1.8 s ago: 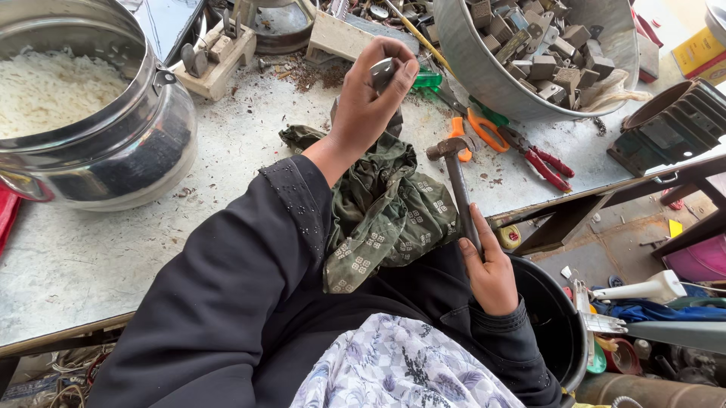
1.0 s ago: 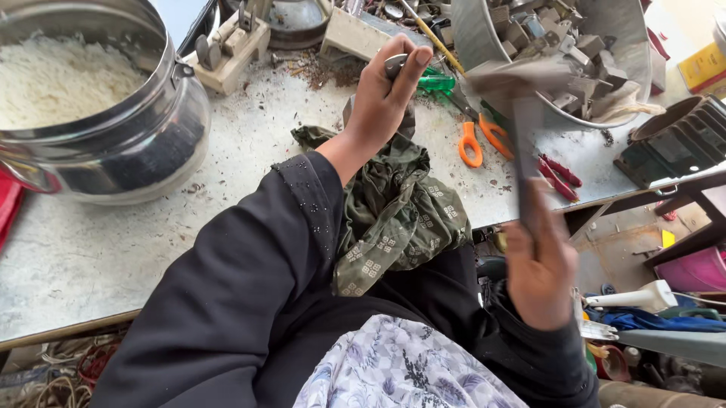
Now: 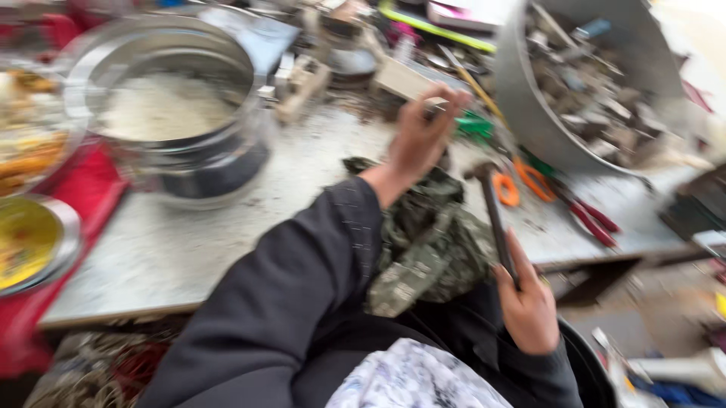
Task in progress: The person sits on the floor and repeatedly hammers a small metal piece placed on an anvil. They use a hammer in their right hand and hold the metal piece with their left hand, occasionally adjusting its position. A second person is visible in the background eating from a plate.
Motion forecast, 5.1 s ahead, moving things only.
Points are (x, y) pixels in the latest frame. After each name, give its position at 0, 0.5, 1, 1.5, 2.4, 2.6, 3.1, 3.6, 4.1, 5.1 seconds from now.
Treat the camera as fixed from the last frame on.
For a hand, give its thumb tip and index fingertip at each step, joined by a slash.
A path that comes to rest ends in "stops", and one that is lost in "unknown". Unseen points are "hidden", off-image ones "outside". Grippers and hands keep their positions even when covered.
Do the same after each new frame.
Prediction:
claw hammer: (492, 210) (496, 216) (508, 206) (511, 204) (513, 206) (513, 205) (509, 213) stops
metal bar piece with block end: (434, 111) (445, 120) (463, 131) (437, 107) (438, 107) (438, 107) (437, 110) (430, 105) (428, 103) (434, 118)
left hand: (461, 107)/(463, 106) (476, 118)/(474, 122) (489, 133)/(485, 145) (463, 101)/(467, 113) (464, 98)/(467, 110) (465, 97)/(467, 108) (462, 101)/(465, 112) (454, 95)/(456, 107) (451, 85)/(458, 99) (462, 97)/(466, 121)
right hand: (497, 270)/(510, 231) (497, 276)/(509, 242) (506, 266)/(520, 237) stops

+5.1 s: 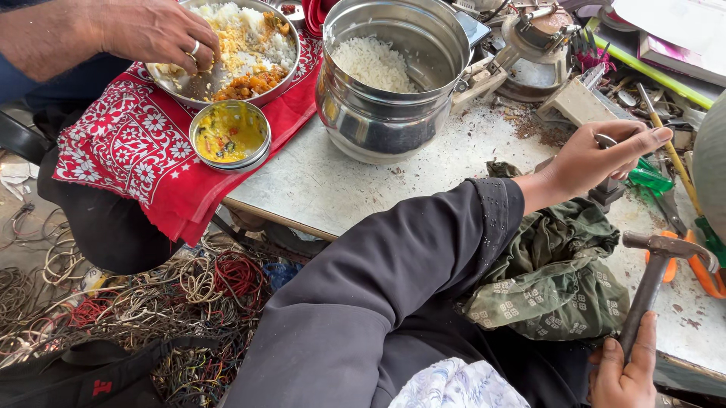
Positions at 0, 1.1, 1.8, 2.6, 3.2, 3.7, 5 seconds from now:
claw hammer: (651, 281) (657, 281) (672, 281) (658, 286) (658, 287) (655, 291) (652, 286)
metal bar piece with block end: (606, 153) (613, 156) (624, 151) (605, 154) (605, 157) (602, 160) (586, 158)
left hand: (655, 140)/(645, 167) (663, 146)/(640, 173) (673, 141)/(649, 174) (649, 134)/(645, 161) (649, 136)/(640, 163) (640, 129)/(632, 153) (599, 122)/(595, 140)
right hand: (610, 343)/(655, 319) (617, 345)/(661, 320) (638, 339)/(673, 322) (617, 354)/(658, 338) (616, 351)/(660, 334) (615, 353)/(662, 331) (606, 349)/(656, 326)

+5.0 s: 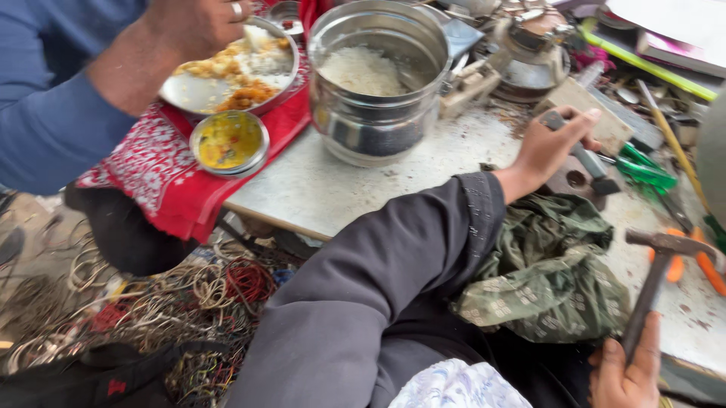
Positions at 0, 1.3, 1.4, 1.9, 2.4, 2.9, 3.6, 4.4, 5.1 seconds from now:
claw hammer: (655, 278) (610, 215) (664, 207) (652, 241) (639, 282) (664, 285) (664, 297) (652, 295) (646, 293)
metal bar piece with block end: (580, 153) (554, 151) (566, 153) (563, 150) (582, 130) (591, 143) (634, 136) (612, 203) (692, 134)
left hand: (591, 116)/(588, 134) (569, 113)/(562, 140) (576, 117)/(565, 143) (573, 119)/(567, 136) (597, 135)/(596, 116) (634, 145)/(622, 145) (661, 159)/(676, 152) (647, 213)/(648, 215) outside/(720, 159)
right hand: (610, 343)/(660, 318) (609, 296)/(641, 258) (647, 308)/(690, 275) (632, 314)/(672, 280) (618, 343)/(650, 315) (623, 341)/(672, 321) (604, 356)/(662, 338) (603, 358)/(651, 338) (596, 351)/(652, 332)

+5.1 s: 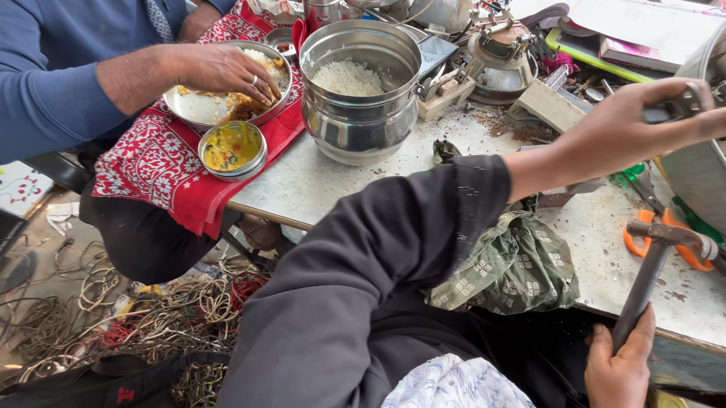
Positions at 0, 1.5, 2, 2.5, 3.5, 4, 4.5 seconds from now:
claw hammer: (647, 272) (672, 217) outside (643, 233) (635, 264) (611, 219) (608, 220)
metal bar piece with block end: (672, 110) (589, 124) (591, 118) (624, 114) (620, 111) (611, 125) (611, 128)
left hand: (704, 137)/(702, 133) (634, 102)/(607, 141) (622, 97)/(600, 138) (662, 135)/(627, 135) (645, 107)/(634, 127) (632, 108)/(630, 137) (636, 119)/(623, 143)
right hand: (598, 330)/(653, 310) (641, 307)/(692, 273) (646, 332)/(685, 302) (610, 311)/(651, 276) (613, 327)/(645, 297) (613, 306)/(659, 269) (604, 294)/(637, 260)

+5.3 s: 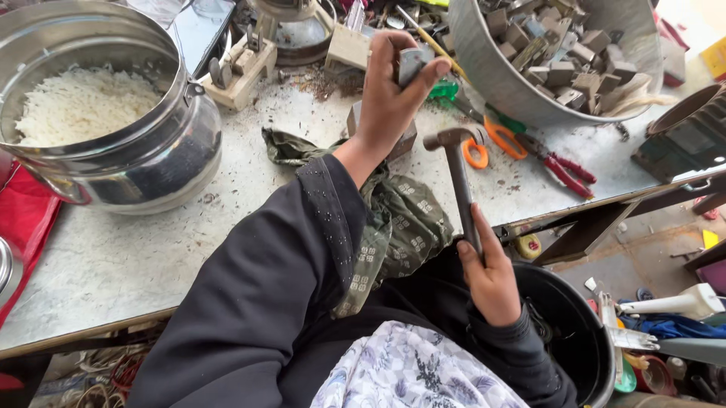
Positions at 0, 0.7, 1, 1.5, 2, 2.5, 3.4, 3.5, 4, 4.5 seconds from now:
claw hammer: (459, 179) (634, 153) (482, 153) (512, 134) (490, 142) (494, 134) (460, 151) (461, 147) hidden hidden
metal bar piece with block end: (411, 68) (406, 68) (405, 63) (390, 56) (390, 62) (391, 60) (392, 82) (393, 72) (401, 71) (375, 86)
left hand: (446, 66)/(419, 49) (437, 57)/(408, 66) (439, 61)/(416, 62) (421, 46)/(406, 53) (413, 40)/(395, 47) (416, 56)/(404, 52) (392, 18)/(387, 34) (374, 16)/(374, 27) (352, 37)/(355, 53) (374, 111)/(367, 99)
right hand: (462, 243)/(478, 203) (543, 245)/(590, 206) (495, 238)/(513, 196) (496, 237)/(510, 198) (490, 221)/(512, 180) (495, 211)/(510, 170) (484, 203)/(487, 174) (485, 193)/(486, 167) (433, 100)/(440, 56) (393, 61)/(385, 48)

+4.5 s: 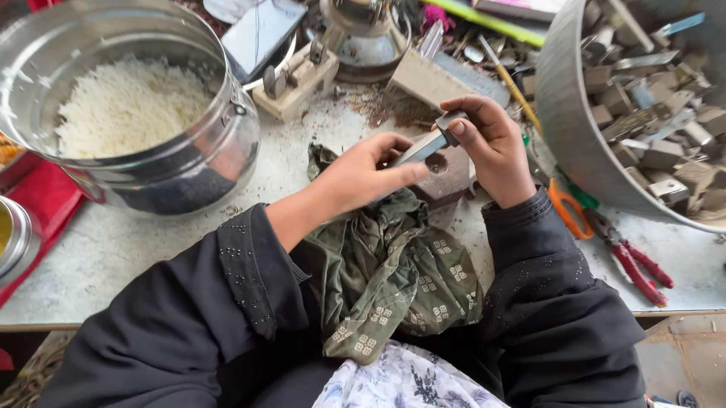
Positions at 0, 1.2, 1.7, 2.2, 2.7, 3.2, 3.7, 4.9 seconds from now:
metal bar piece with block end: (429, 144) (428, 181) (440, 182) (440, 182) (437, 183) (438, 186) (427, 186) (436, 177)
left hand: (421, 172)/(418, 152) (435, 202)/(422, 178) (438, 199)/(428, 192) (438, 198)/(430, 188) (435, 201)/(433, 194) (436, 200)/(424, 200) (439, 196)/(423, 201) (434, 214)/(439, 181)
right hand: (453, 123)/(448, 106) (433, 160)/(427, 155) (463, 155)/(435, 109) (452, 142)/(436, 115) (449, 147)/(441, 116) (449, 149)/(427, 116) (432, 166)/(425, 117) (414, 177)/(445, 106)

